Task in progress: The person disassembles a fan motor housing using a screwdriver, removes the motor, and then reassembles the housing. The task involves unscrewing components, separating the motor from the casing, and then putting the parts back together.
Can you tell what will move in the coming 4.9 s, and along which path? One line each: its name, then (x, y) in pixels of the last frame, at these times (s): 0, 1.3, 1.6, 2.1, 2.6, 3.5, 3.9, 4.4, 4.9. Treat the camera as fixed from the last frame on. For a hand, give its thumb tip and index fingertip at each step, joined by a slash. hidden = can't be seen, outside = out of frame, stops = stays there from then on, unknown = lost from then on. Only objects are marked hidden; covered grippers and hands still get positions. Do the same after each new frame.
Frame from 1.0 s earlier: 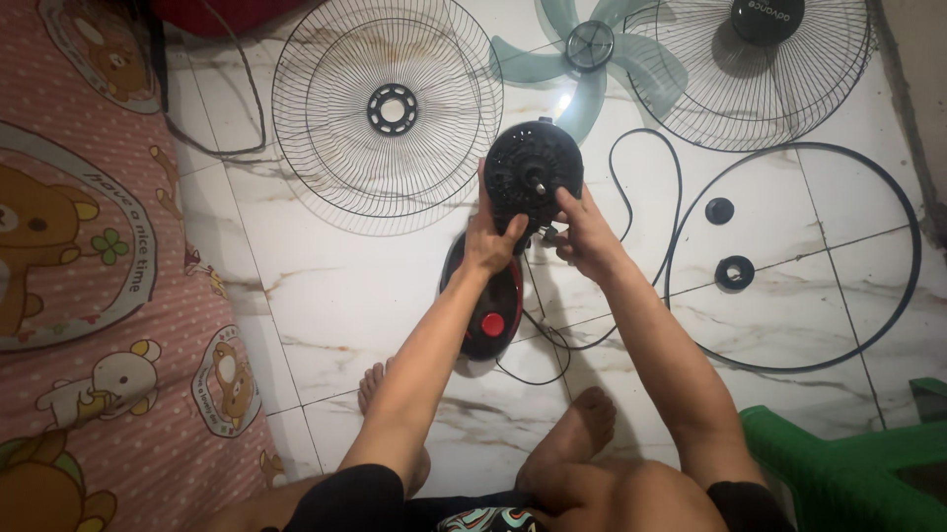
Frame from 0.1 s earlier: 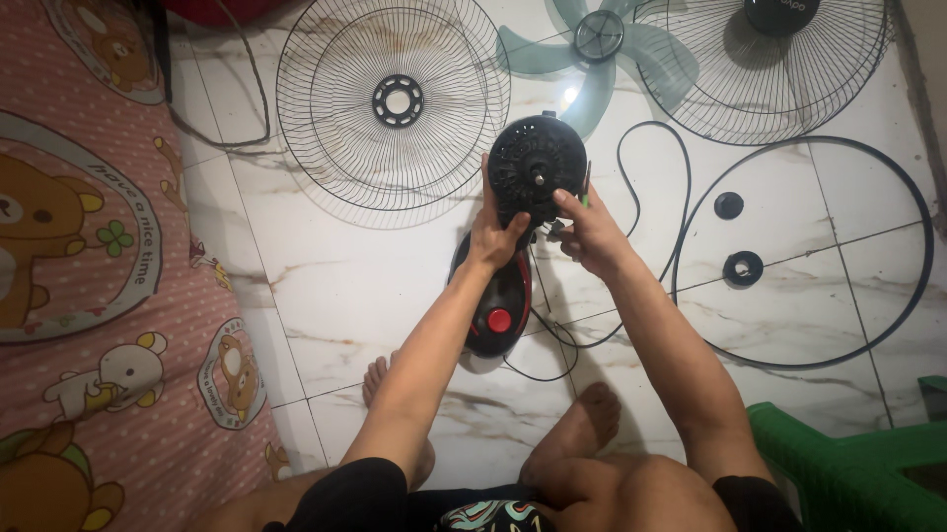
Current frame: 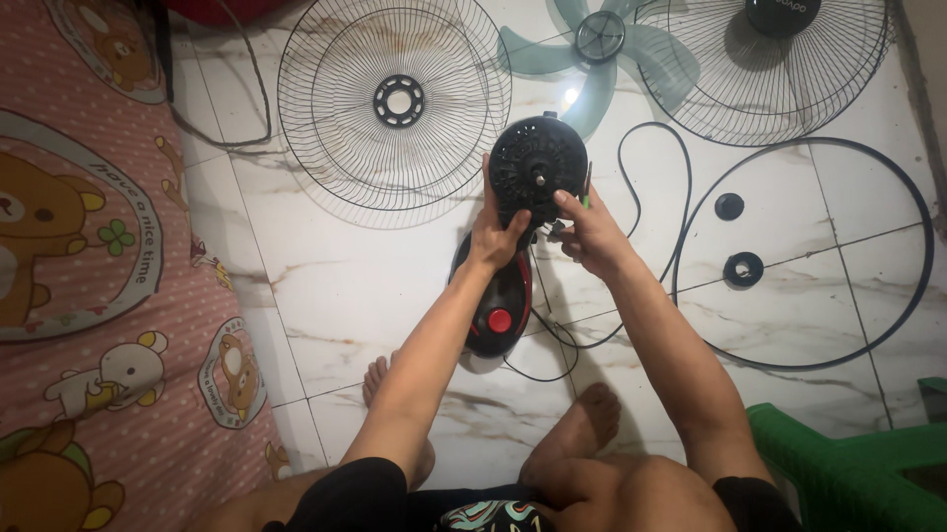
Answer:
right hand: (558, 194)/(559, 176) (557, 199)/(558, 181) (557, 202)/(559, 182) (589, 185)/(590, 167) (561, 197)/(566, 166) (556, 198)/(561, 169) (555, 199)/(556, 173) (555, 199)/(555, 178) (565, 195)/(567, 168)

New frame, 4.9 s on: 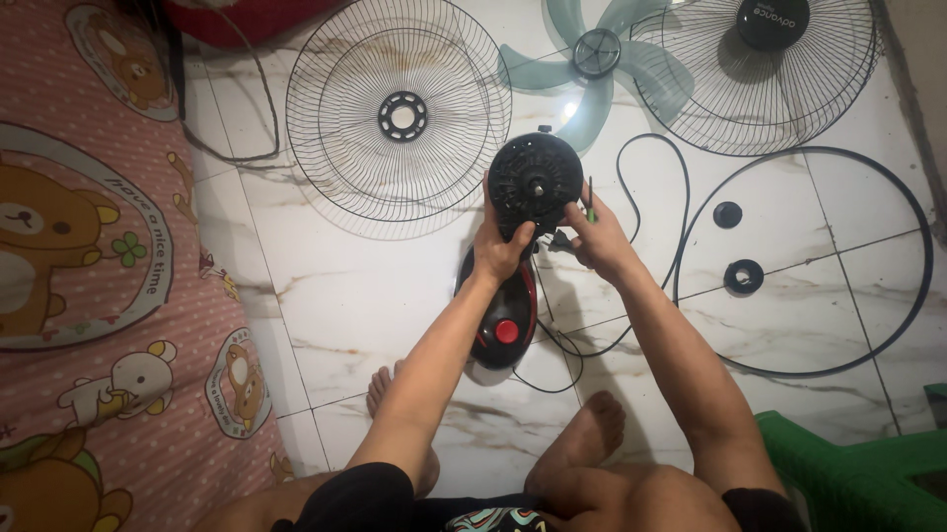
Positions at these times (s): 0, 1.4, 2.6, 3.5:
green-handled screwdriver: (590, 208) (600, 214) (566, 213) (557, 208)
right hand: (567, 204)/(569, 177) (592, 217)/(599, 213) (543, 213)/(543, 207) (532, 206)/(538, 205)

